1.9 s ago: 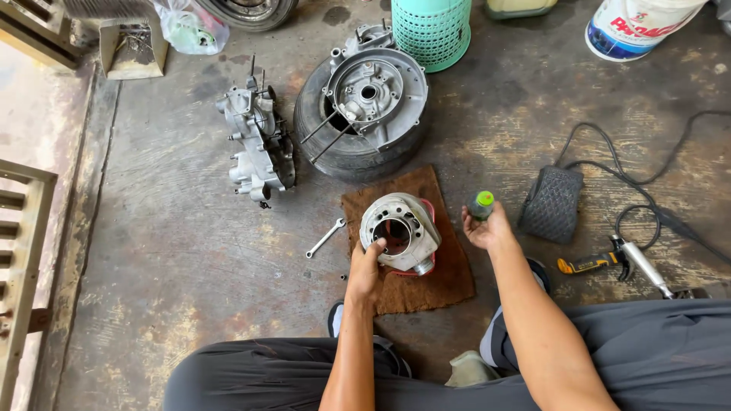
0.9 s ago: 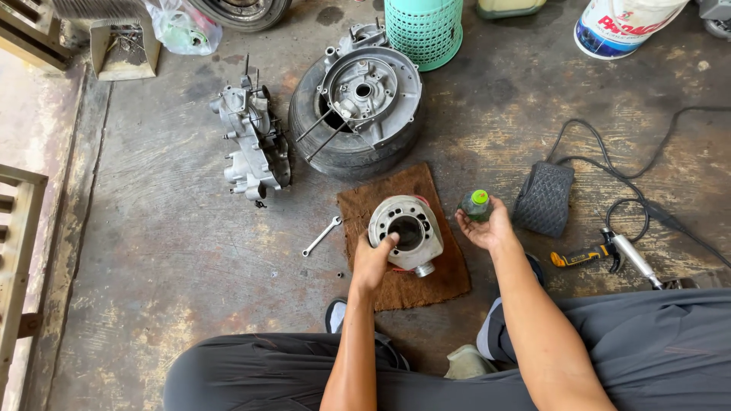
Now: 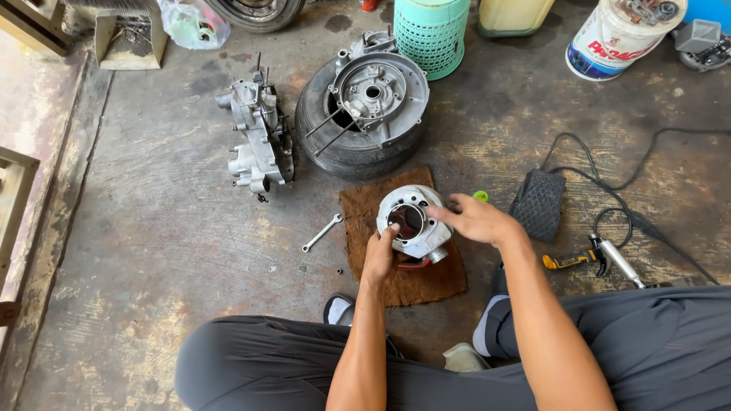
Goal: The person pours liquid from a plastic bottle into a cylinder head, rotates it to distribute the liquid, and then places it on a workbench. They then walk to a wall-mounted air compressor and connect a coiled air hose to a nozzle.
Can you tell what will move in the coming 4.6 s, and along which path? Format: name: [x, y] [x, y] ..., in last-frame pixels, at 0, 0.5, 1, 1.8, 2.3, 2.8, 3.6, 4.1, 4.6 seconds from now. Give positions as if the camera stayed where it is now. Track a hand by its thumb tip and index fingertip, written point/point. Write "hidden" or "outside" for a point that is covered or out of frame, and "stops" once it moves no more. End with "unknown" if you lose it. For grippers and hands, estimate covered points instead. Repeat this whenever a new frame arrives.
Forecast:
finned metal cylinder head: [415, 221] [411, 215] [412, 207] [412, 217] [408, 214] [407, 211] [410, 209] [415, 210] [412, 184]
left hand: [398, 221]/[400, 226] [391, 227]/[398, 218] [400, 231]/[387, 204] [370, 203]/[410, 226] [363, 209]/[407, 223] [359, 207]/[406, 216] [375, 206]/[398, 212] [410, 216]/[376, 204] [401, 197]/[370, 185]
right hand: [432, 207]/[455, 202] [406, 226]/[446, 185] [418, 227]/[444, 175] [429, 170]/[444, 192] [433, 184]/[444, 181] [431, 188]/[440, 170] [417, 187]/[453, 163] [427, 202]/[448, 172] [429, 179]/[446, 151]

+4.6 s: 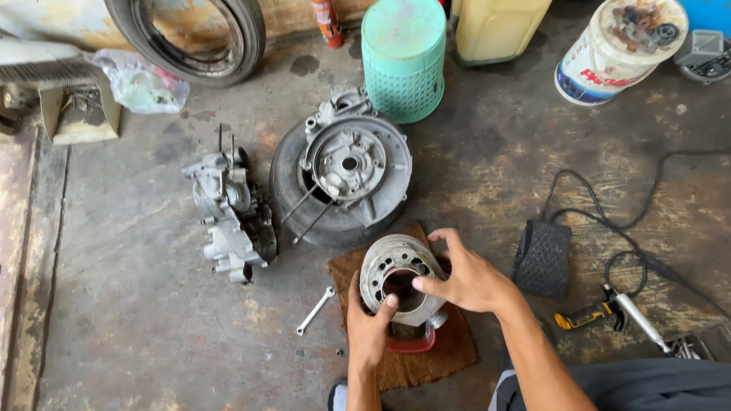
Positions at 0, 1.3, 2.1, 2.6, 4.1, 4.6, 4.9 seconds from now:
finned metal cylinder head: [402, 281] [640, 140] hidden hidden outside outside outside
left hand: [392, 301]/[358, 276] [701, 118]/[496, 109] unknown
right hand: [420, 285]/[435, 236] [729, 143]/[693, 122] unknown

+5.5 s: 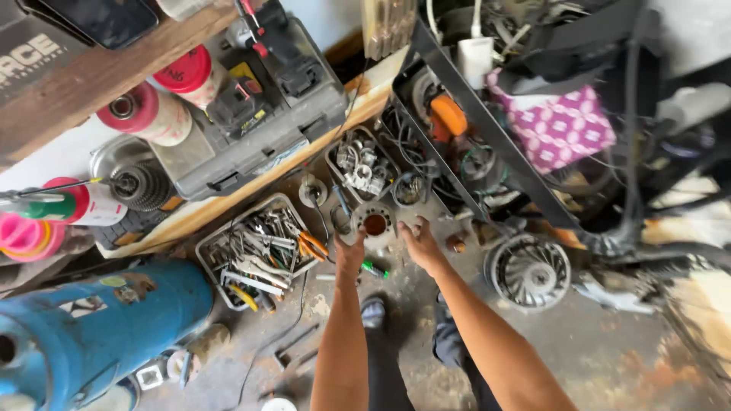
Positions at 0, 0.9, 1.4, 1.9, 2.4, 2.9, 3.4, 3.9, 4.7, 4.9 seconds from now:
left hand: [365, 226]/[337, 232] [524, 368]/[521, 357] outside outside outside outside outside outside outside outside
right hand: [399, 220]/[417, 219] [605, 379]/[564, 381] outside unknown

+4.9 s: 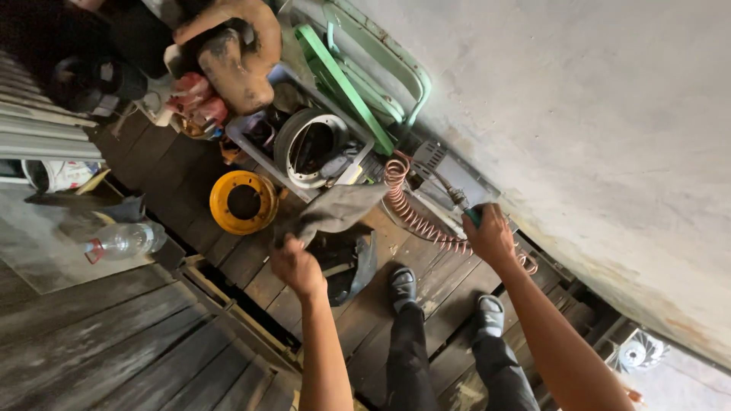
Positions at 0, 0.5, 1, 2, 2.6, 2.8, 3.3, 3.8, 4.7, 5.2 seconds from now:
grey rag: [333, 212] [312, 209] [337, 206] hidden hidden hidden hidden hidden hidden hidden
teal air blow gun: [473, 216] [433, 257] [434, 283] [501, 310] [369, 168] [380, 158] [374, 148] [371, 138] [364, 181] [431, 207]
grey air compressor: [451, 188] [451, 188] [451, 188] [451, 188] [451, 188] [451, 188] [441, 184] [437, 187] [432, 235] [497, 269]
coiled reddish air hose: [420, 225] [439, 235] [441, 236] [495, 261] [442, 233] [441, 236] [426, 231] [419, 236] [419, 280] [456, 299]
left hand: [293, 235]/[291, 232] [334, 219]/[326, 211] [436, 277]/[426, 273] [506, 335]/[492, 324] [385, 186]/[390, 185] [397, 177]/[394, 171] [388, 163]/[383, 165] [387, 172]/[389, 169] [382, 224]/[379, 228] [441, 241]/[439, 240]
right hand: [463, 218]/[477, 212] [423, 260]/[436, 252] [440, 285]/[445, 279] [543, 354]/[542, 341] [479, 241]/[476, 240] [481, 242]/[476, 240] [502, 238]/[494, 237] [501, 227]/[496, 234] [513, 272]/[502, 267] [567, 313]/[556, 311]

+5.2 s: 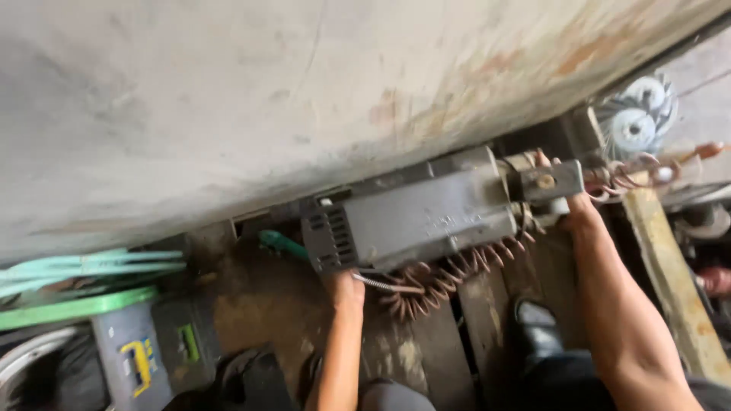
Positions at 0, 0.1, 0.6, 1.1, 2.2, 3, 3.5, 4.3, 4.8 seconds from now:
teal air blow gun: [283, 244] [300, 240] [318, 215] [333, 227] [474, 293] [453, 349] outside outside outside
grey air compressor: [425, 213] [438, 209] [452, 191] [475, 189] stops
coiled reddish air hose: [448, 280] [456, 274] [463, 273] [485, 262] [562, 243] [594, 277] [707, 305] outside outside
dark power cord with plug: hidden hidden hidden hidden [533, 280] [668, 359] outside outside outside
left hand: [343, 261]/[341, 261] [358, 250]/[355, 249] [358, 231]/[360, 232] [368, 241]/[353, 246] [497, 306]/[492, 320] [497, 392]/[511, 404] outside outside outside
right hand: [550, 158]/[538, 169] [564, 161]/[552, 171] [560, 182]/[554, 185] [550, 227]/[552, 227] [538, 320]/[541, 317] [615, 381]/[609, 385] outside/[629, 387] outside unknown

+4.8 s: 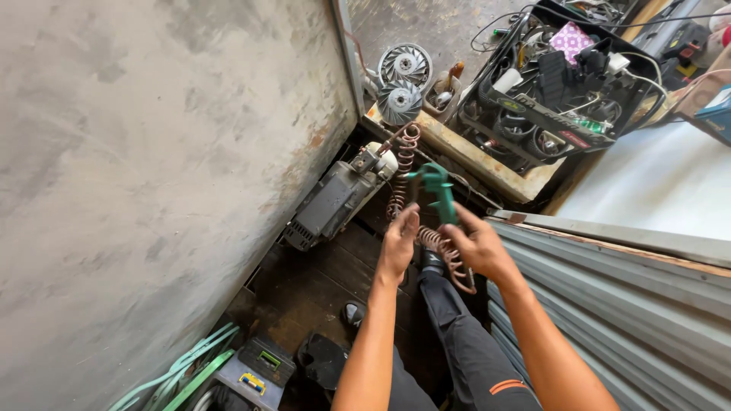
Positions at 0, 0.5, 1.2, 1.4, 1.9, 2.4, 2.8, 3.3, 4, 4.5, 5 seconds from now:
teal air blow gun: [439, 191] [422, 171] [380, 147] [427, 174] [478, 182] [545, 136] [527, 65] [522, 48] [540, 16] stops
coiled reddish air hose: [402, 200] [416, 176] [416, 221] [441, 246] [426, 201] [450, 200] [456, 165] [448, 155] [465, 110] [451, 157] [429, 128]
dark power cord with plug: [416, 192] [463, 165] [464, 166] [472, 174] [431, 205] [444, 163] [475, 127] [455, 111] [441, 111] [434, 121] [472, 112]
left hand: [414, 214]/[417, 204] [427, 183]/[442, 180] [404, 160]/[413, 174] [442, 198]/[439, 214] [447, 216]/[439, 210] [447, 170]/[452, 158] [449, 108]/[452, 100] [423, 99]/[423, 93] [439, 112]/[442, 99] [379, 115]/[376, 100] [458, 135]/[452, 129]
right hand: [446, 233]/[444, 203] [439, 215]/[437, 208] [454, 233]/[451, 226] [472, 218]/[461, 210] [475, 192]/[472, 191] [537, 143]/[538, 146] [516, 84]/[526, 78] [510, 70]/[520, 63] [503, 66]/[496, 64] [524, 143]/[521, 138] [475, 110]/[475, 111]

